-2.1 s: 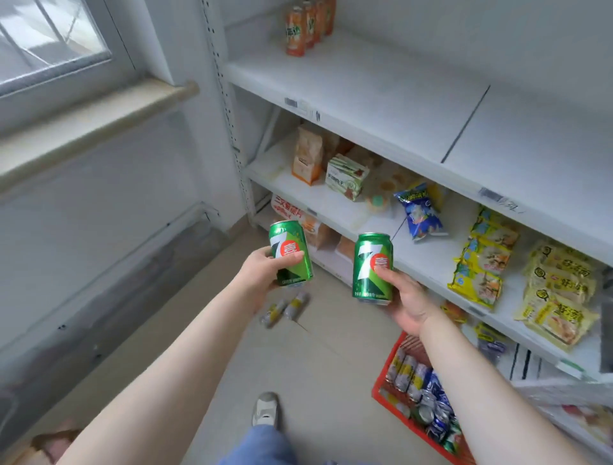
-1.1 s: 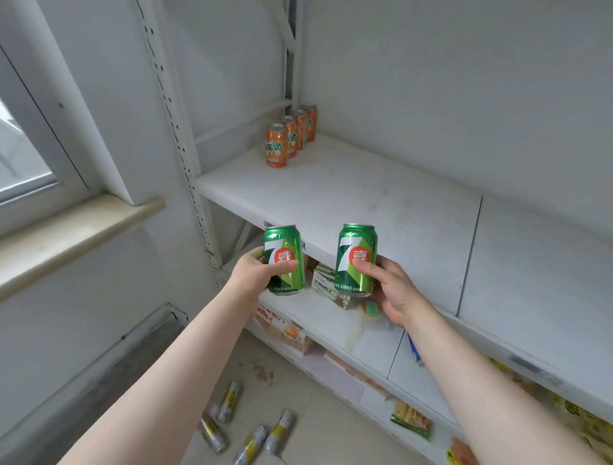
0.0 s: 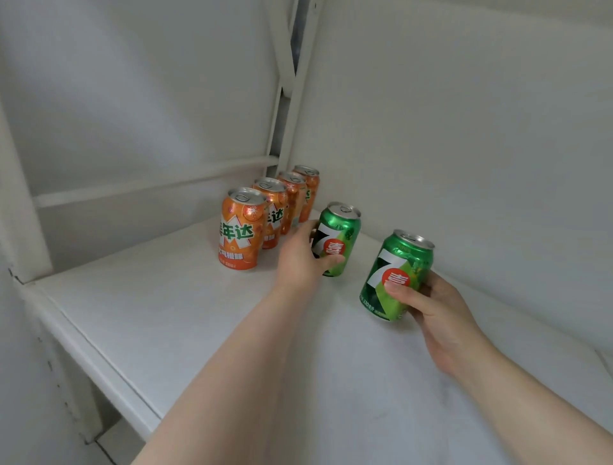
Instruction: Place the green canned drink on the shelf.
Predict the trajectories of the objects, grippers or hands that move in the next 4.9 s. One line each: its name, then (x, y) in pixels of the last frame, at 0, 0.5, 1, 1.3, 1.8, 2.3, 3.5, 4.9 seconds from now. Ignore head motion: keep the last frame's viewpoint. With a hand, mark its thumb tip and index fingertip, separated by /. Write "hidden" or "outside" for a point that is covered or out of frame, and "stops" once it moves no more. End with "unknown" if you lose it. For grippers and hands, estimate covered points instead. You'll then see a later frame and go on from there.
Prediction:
green 7-Up can: (336, 238) (342, 219) (347, 221) (347, 220) (353, 209) stops
green 7-Up can: (396, 275) (402, 251) (387, 249) (377, 254) (333, 236) (334, 232) (329, 220) (329, 220)
left hand: (344, 258)/(324, 222) (349, 235)/(335, 207) (354, 235)/(341, 208) (346, 226)/(322, 211) (316, 217)/(307, 212) (324, 224)/(315, 213) (220, 180)/(253, 205) (201, 183)/(225, 188)
right hand: (382, 293)/(386, 266) (394, 261)/(392, 242) (376, 260)/(377, 241) (361, 264)/(371, 244) (314, 241)/(343, 230) (314, 237)/(348, 235) (263, 201)/(286, 212) (305, 167)/(305, 172)

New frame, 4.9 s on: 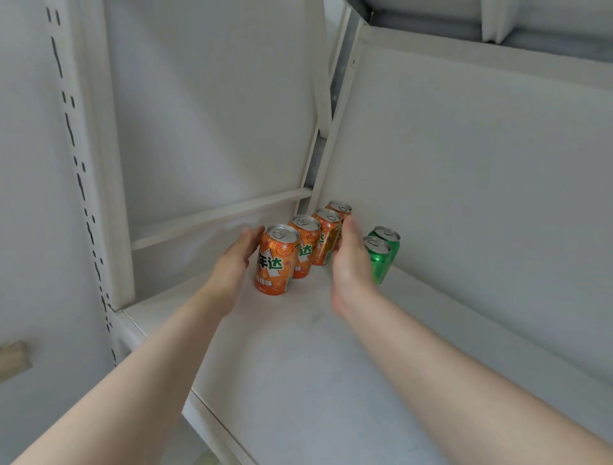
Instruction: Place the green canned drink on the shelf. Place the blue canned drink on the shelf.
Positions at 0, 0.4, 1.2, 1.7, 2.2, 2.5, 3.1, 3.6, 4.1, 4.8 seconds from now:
green 7-Up can: (374, 260) (374, 260) (359, 267) stops
left hand: (253, 225)/(271, 227) (307, 191)/(316, 175) (368, 274)/(350, 245) (363, 270)/(345, 243) (362, 271)/(344, 244) (362, 270)/(343, 243) (381, 305)/(345, 274) outside unknown
right hand: (347, 217)/(344, 216) (422, 212)/(420, 216) (383, 246)/(379, 241) (379, 244)/(377, 239) (379, 245)/(377, 240) (379, 245)/(377, 240) (423, 268)/(421, 269) outside unknown

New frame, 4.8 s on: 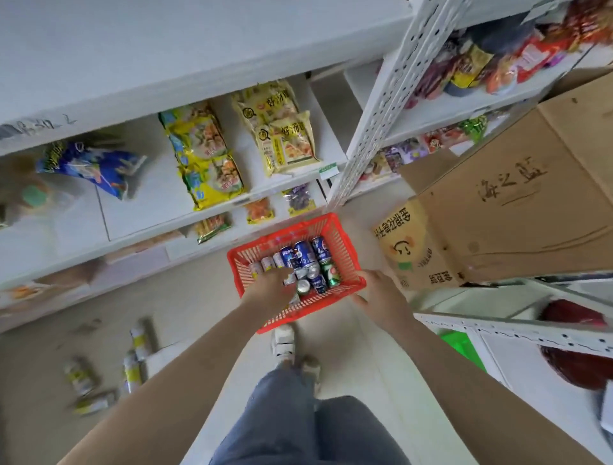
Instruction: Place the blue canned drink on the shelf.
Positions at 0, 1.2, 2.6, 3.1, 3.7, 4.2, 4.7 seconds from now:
green 7-Up can: (303, 289) (305, 286) (282, 297) (160, 436) outside outside hidden
green 7-Up can: (331, 275) (329, 270) (332, 287) (255, 358) outside outside outside
left hand: (292, 285)/(292, 271) (308, 295)/(302, 275) (280, 285)/(277, 284) (129, 409)/(165, 394) outside outside unknown
right hand: (351, 293)/(355, 273) (325, 274)/(332, 271) (324, 287)/(326, 281) (241, 368)/(248, 350) outside outside outside

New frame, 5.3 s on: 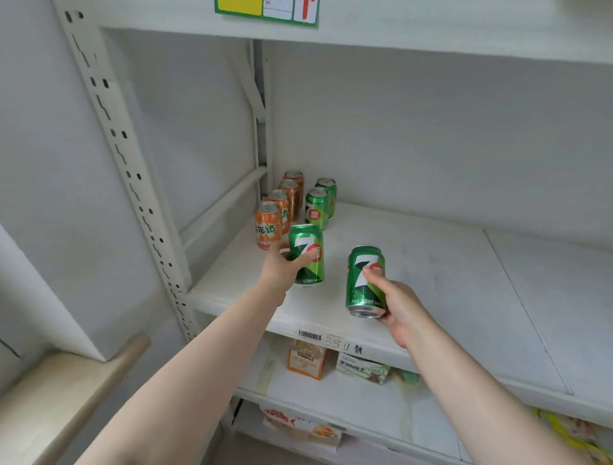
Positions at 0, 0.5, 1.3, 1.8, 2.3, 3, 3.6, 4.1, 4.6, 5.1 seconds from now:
green 7-Up can: (317, 208) (317, 208) (317, 208) (317, 208) (317, 208) (317, 208) (317, 208) (317, 208) (319, 195) (321, 196)
green 7-Up can: (306, 254) (314, 226) (311, 219) (313, 208) stops
green 7-Up can: (366, 281) (359, 253) (347, 250) (312, 244) (307, 238) stops
left hand: (317, 248)/(296, 242) (320, 229)/(305, 214) (316, 225)/(301, 205) (293, 228)/(299, 227) (303, 217)/(303, 225) (301, 217)/(301, 213) (298, 213)/(302, 208) (304, 189)/(308, 193) (312, 191)/(308, 182) (308, 199)/(314, 187)
right hand: (360, 271)/(360, 281) (351, 245)/(358, 250) (336, 243)/(348, 245) (300, 253)/(320, 239) (292, 244)/(318, 233) (298, 243)/(322, 216) (297, 239)/(321, 211) (331, 204)/(337, 200) (321, 193)/(314, 197) (320, 193)/(316, 199)

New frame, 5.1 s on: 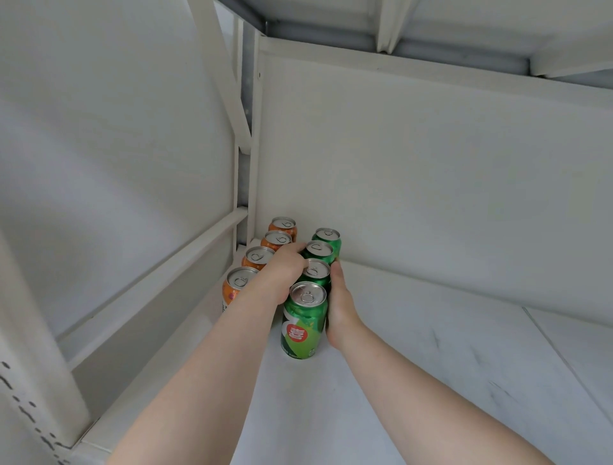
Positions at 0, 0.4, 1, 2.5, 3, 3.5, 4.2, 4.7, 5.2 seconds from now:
left hand: (305, 266)/(313, 247) (310, 260)/(306, 246) (308, 284)/(303, 281) (311, 285)/(306, 270) outside/(370, 420) unknown
right hand: (324, 257)/(314, 261) (336, 263)/(334, 263) (303, 338)/(307, 317) (297, 340)/(324, 310) outside/(446, 450) unknown

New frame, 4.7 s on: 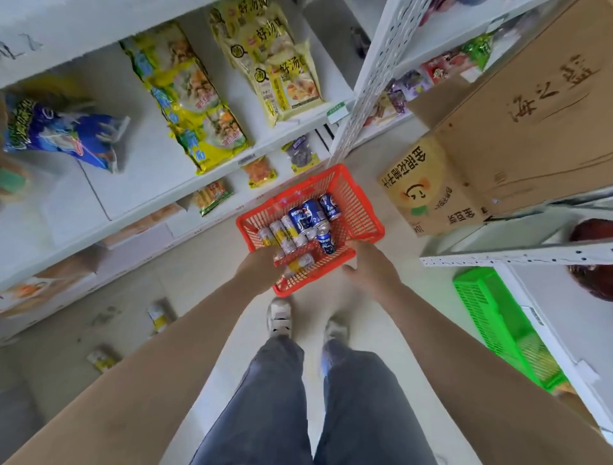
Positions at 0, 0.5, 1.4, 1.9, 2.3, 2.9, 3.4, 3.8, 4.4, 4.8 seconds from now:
blue Pepsi can: (300, 219) (300, 219) (300, 220) (293, 239) (261, 253) outside hidden hidden hidden outside
blue Pepsi can: (326, 239) (326, 239) (329, 237) (330, 232) (328, 246) (222, 332) outside hidden hidden outside
left hand: (284, 262)/(286, 249) (303, 238)/(294, 235) (307, 221)/(301, 231) (292, 244)/(294, 245) (262, 267)/(267, 247) outside/(110, 383) unknown
right hand: (340, 265)/(344, 244) (333, 238)/(340, 228) (322, 245)/(329, 233) (324, 232)/(326, 230) (317, 242)/(311, 247) (219, 339)/(205, 317) outside unknown

